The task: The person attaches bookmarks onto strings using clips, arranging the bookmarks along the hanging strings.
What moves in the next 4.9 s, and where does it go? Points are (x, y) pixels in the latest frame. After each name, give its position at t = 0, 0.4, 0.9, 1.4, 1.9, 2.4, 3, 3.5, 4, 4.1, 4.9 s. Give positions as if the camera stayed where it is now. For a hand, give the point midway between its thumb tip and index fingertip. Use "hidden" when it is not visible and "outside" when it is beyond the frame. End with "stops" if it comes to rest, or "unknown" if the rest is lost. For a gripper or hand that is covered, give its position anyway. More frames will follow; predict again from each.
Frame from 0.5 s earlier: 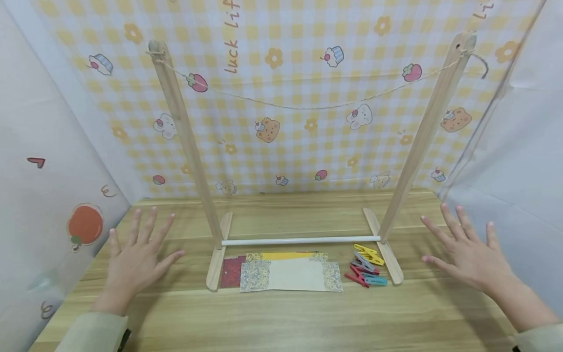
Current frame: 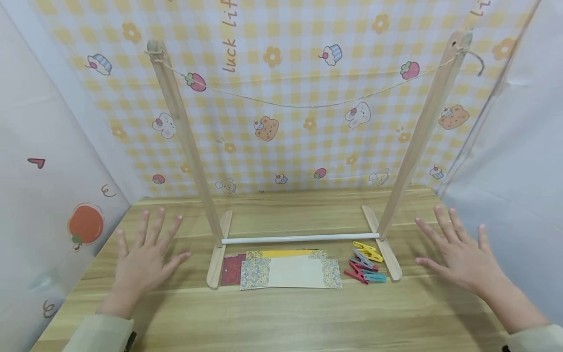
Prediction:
right hand: (417, 239) (410, 242) (398, 247) (387, 252) (370, 256) (356, 261) (354, 267) (357, 269) (360, 266) (360, 266) (357, 256)

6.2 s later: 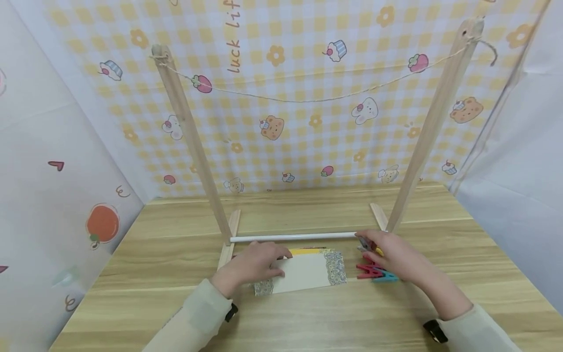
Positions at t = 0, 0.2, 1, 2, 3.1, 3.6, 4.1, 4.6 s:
cream bookmark with patterned ends: (299, 273) (299, 273) (288, 267) (270, 232) (241, 199) (233, 183) (221, 171) (216, 156)
gray clothespin: (365, 243) (361, 242) (349, 235) (326, 211) (282, 169) (265, 146) (249, 121) (227, 87)
left hand: (285, 269) (284, 268) (272, 263) (247, 238) (215, 214) (210, 201) (201, 190) (198, 175)
right hand: (358, 245) (353, 243) (342, 238) (318, 213) (275, 169) (256, 142) (240, 115) (222, 80)

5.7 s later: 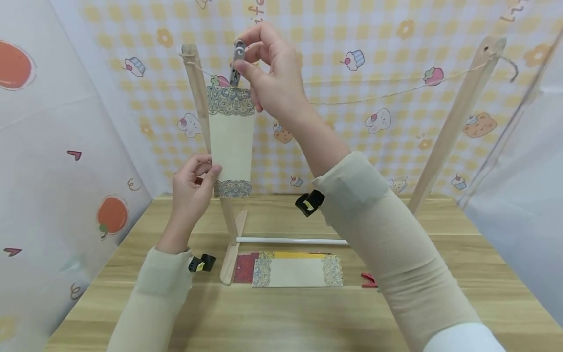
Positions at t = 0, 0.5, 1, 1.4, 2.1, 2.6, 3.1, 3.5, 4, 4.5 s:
gray clothespin: (238, 64) (235, 71) (230, 80) (224, 89) stops
left hand: (215, 164) (215, 164) (215, 166) (219, 180) (230, 217) (247, 227) (271, 238) (287, 247) (289, 258) (287, 266)
right hand: (231, 53) (225, 60) (221, 66) (239, 74) (294, 102) (345, 162) (379, 210) (393, 229) (385, 252) (378, 261)

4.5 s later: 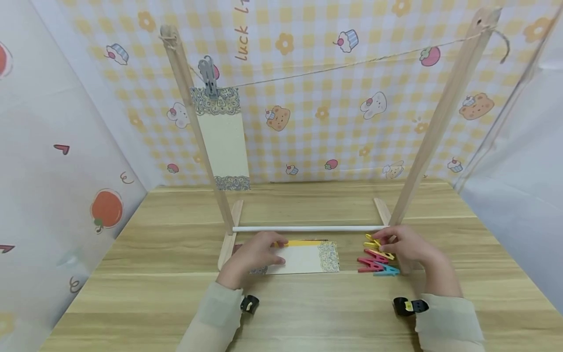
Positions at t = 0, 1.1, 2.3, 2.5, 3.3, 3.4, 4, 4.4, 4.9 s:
cream bookmark with patterned ends: (296, 259) (294, 260) (293, 265) (292, 263) (293, 259) (293, 259) (294, 243) (292, 231) (288, 217)
yellow clothespin: (375, 242) (378, 242) (378, 238) (378, 236) (375, 229) (374, 229) (365, 225) (358, 219) (352, 205)
left hand: (284, 254) (285, 257) (280, 258) (279, 257) (280, 255) (280, 255) (276, 241) (272, 232) (265, 222)
right hand: (374, 247) (381, 256) (375, 242) (374, 239) (367, 232) (367, 231) (358, 228) (351, 222) (344, 208)

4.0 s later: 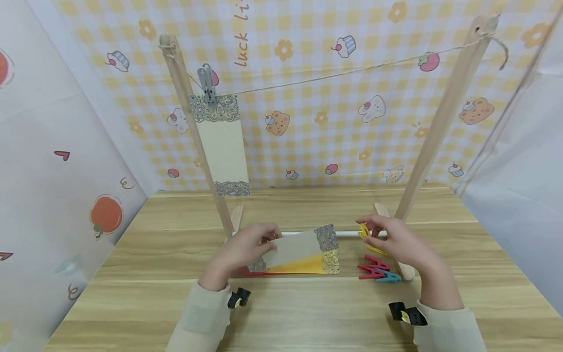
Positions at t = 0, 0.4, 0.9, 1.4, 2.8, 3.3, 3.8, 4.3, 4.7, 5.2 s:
cream bookmark with patterned ends: (293, 248) (291, 236) (287, 222) (274, 209) (255, 180) (245, 167) (240, 161) (241, 157) stops
yellow clothespin: (364, 231) (357, 226) (350, 211) (344, 196) (297, 143) (279, 116) (263, 88) (249, 75) (245, 67) (244, 79)
left hand: (276, 246) (271, 237) (265, 227) (252, 218) (231, 194) (223, 184) (219, 177) (222, 174) (224, 172) (227, 173)
right hand: (358, 233) (350, 227) (343, 213) (336, 198) (290, 139) (272, 108) (258, 82) (243, 65) (238, 54) (235, 66)

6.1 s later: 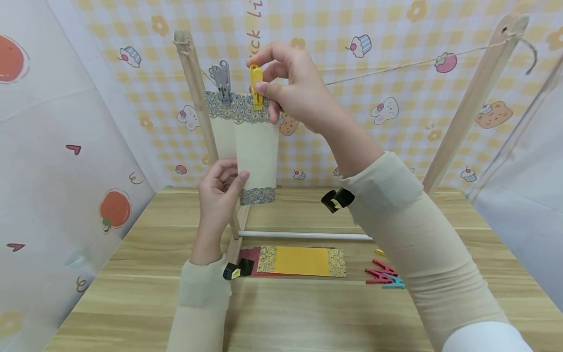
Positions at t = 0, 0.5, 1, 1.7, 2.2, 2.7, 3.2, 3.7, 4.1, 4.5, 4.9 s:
yellow clothespin: (380, 252) (380, 252) (380, 252) (380, 252) (380, 252) (380, 252) (380, 252) (380, 252) (390, 258) (397, 266) (396, 268)
left hand: (240, 169) (239, 172) (243, 181) (253, 209) (273, 226) (291, 239) (294, 247) (294, 255) (293, 259) (294, 266) (293, 268)
right hand: (247, 74) (247, 75) (267, 74) (314, 121) (346, 182) (376, 217) (375, 238) (379, 251) (379, 252) (383, 254) (382, 260)

